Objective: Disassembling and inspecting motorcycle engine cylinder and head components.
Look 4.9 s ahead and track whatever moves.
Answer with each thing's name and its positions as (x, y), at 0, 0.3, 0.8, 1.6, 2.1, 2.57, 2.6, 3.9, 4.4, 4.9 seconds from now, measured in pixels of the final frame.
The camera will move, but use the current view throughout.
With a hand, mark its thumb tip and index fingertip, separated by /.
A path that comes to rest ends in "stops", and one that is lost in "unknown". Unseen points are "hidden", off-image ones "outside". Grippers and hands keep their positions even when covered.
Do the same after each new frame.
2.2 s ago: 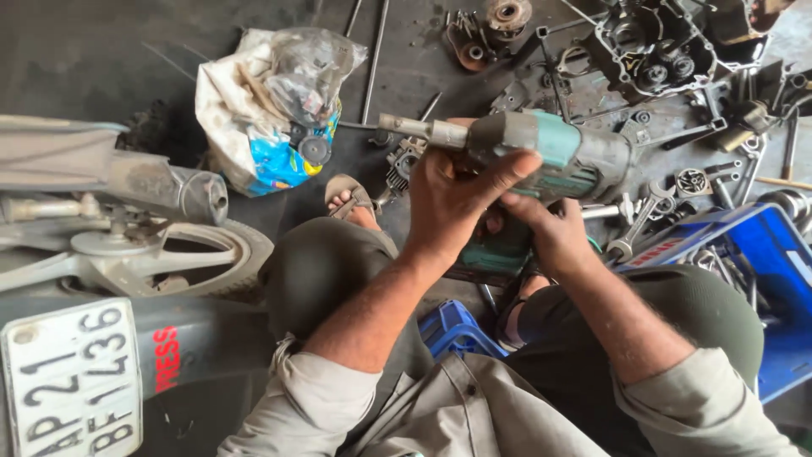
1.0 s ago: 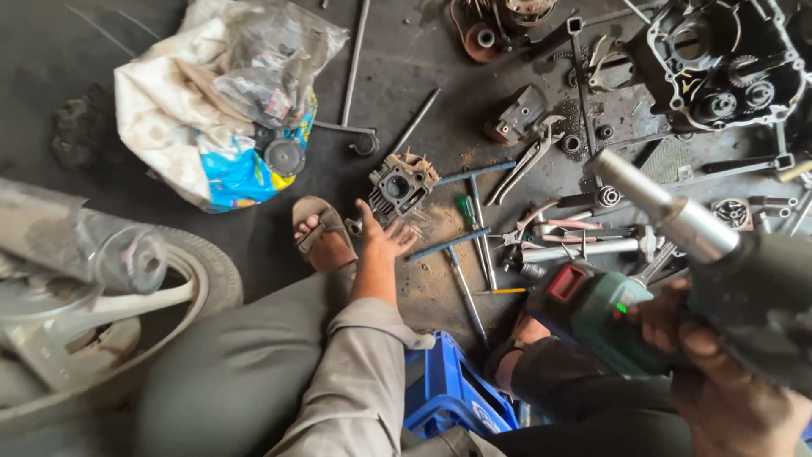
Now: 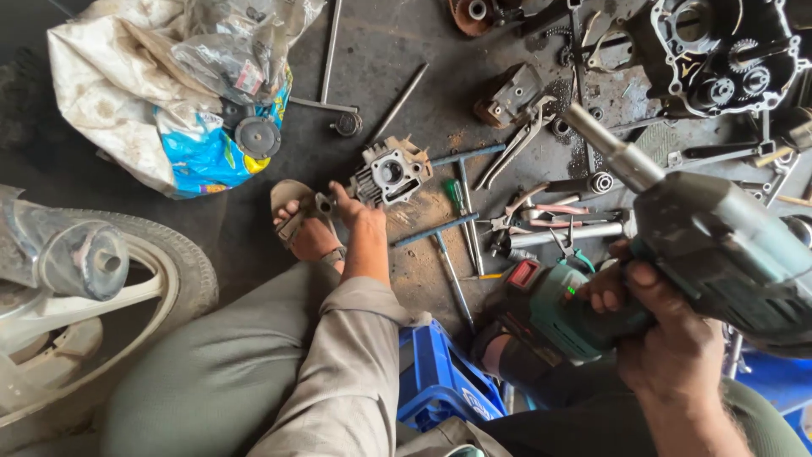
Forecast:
teal cordless impact wrench: (710, 260) (710, 275) (791, 313) (719, 337) (698, 330) (694, 325) (697, 327) (711, 332) (706, 324) (690, 319)
cylinder head with intake pipe: (387, 175) (402, 181) (514, 230) outside hidden hidden hidden hidden hidden outside
small finned metal cover: hidden hidden (545, 194) (558, 401) (520, 377) (527, 389) (528, 387) (552, 425) (558, 433) (522, 379)
left hand: (334, 184)/(348, 187) (352, 156)/(366, 157) (466, 158)/(458, 161) (393, 389)/(374, 362) (365, 381)/(345, 362) (396, 380)/(370, 364) (394, 377)/(368, 361) outside outside (417, 374)/(387, 369)
right hand: (644, 273)/(622, 258) (633, 290)/(637, 268) (684, 329)/(677, 307) (627, 371)/(617, 333) (622, 362)/(614, 321) (608, 357)/(605, 318) (609, 358)/(606, 319) (620, 361)/(596, 338) (628, 360)/(595, 337) (620, 355)/(586, 337)

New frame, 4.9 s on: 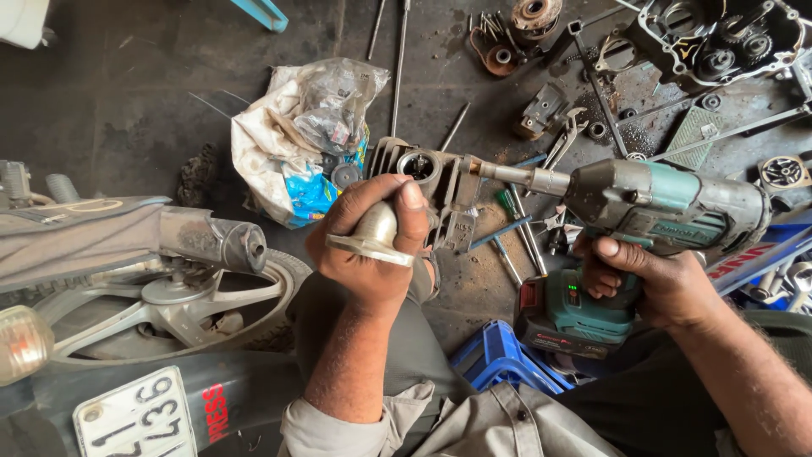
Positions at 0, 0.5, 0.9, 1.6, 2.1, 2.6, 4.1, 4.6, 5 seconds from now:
teal cordless impact wrench: (660, 209) (671, 212) (675, 207) (627, 222) (612, 249) (634, 211) (644, 210) (646, 196) (571, 245)
cylinder head with intake pipe: (425, 193) (421, 198) (388, 195) (394, 196) (413, 197) (416, 179) (400, 189) (384, 197) (350, 221)
small finned metal cover: (466, 187) (463, 183) (441, 174) (444, 178) (461, 188) (468, 163) (451, 175) (431, 178) (401, 206)
left hand: (410, 183)/(395, 180) (391, 181)/(384, 172) (297, 172)/(303, 168) (289, 174)/(296, 172) (333, 186)/(334, 185) (346, 193)/(342, 192) (320, 160)/(327, 162) (272, 175)/(285, 181) (221, 212)/(242, 205)
right hand: (606, 247)/(586, 246) (611, 251)/(599, 241) (614, 243)/(608, 237) (573, 256)/(583, 267) (601, 296)/(603, 216) (580, 254)/(574, 251) (586, 244)/(590, 262) (587, 225)/(590, 222) (539, 275)/(538, 228)

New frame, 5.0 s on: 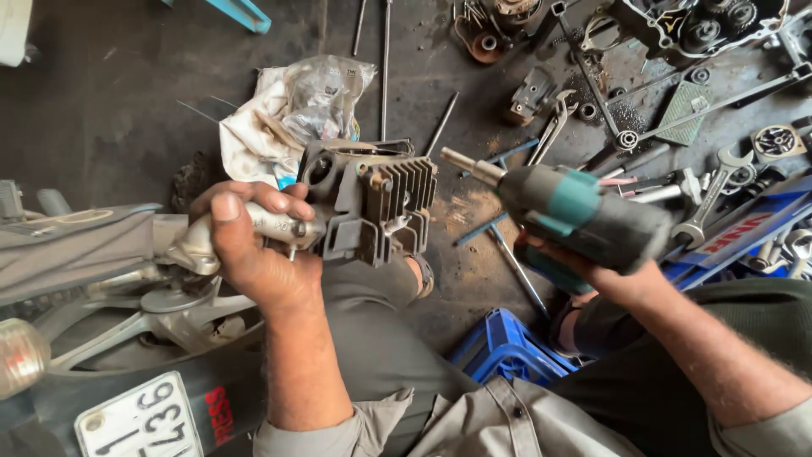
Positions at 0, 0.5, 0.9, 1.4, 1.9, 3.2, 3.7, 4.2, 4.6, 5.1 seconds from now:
teal cordless impact wrench: (577, 216) (492, 242) (488, 268) (510, 302) (504, 298) (478, 282) stops
cylinder head with intake pipe: (353, 203) (339, 199) (331, 188) (332, 190) (344, 193) (410, 183) (404, 187) (401, 190) (394, 190) (344, 187)
small finned metal cover: (405, 185) (389, 181) (378, 172) (374, 169) (384, 175) (492, 161) (549, 118) (548, 118) (542, 114) (506, 146)
left hand: (222, 198)/(241, 192) (228, 188)/(242, 188) (228, 184)/(242, 183) (234, 175)/(256, 182) (257, 162)/(274, 170) (365, 144)/(372, 148) (316, 164)/(323, 162) (321, 170)/(331, 173) (307, 170)/(316, 169) (285, 158)/(286, 160)
right hand: (546, 249)/(541, 203) (483, 261)/(491, 249) (458, 273)/(455, 244) (508, 307)/(490, 280) (522, 292)/(496, 280) (530, 132)/(507, 133) (596, 93)/(564, 93) (586, 95)/(576, 87) (581, 94)/(565, 89) (534, 132)/(524, 135)

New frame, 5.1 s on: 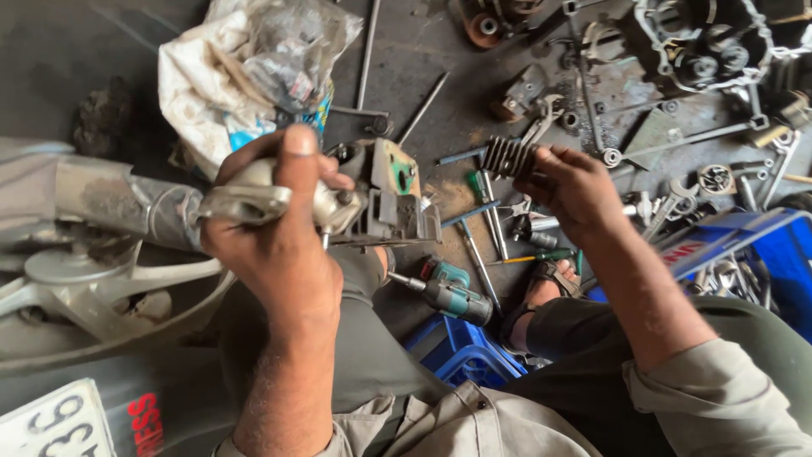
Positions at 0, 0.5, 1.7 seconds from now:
cylinder head with intake pipe: (374, 193) (350, 186) (360, 159)
small finned metal cover: (510, 159) (480, 199) hidden
left hand: (302, 142)/(298, 143) (320, 125)/(309, 137) (311, 159)/(284, 143)
right hand: (545, 150)/(530, 150) (488, 194)/(488, 181) (686, 215)/(672, 210)

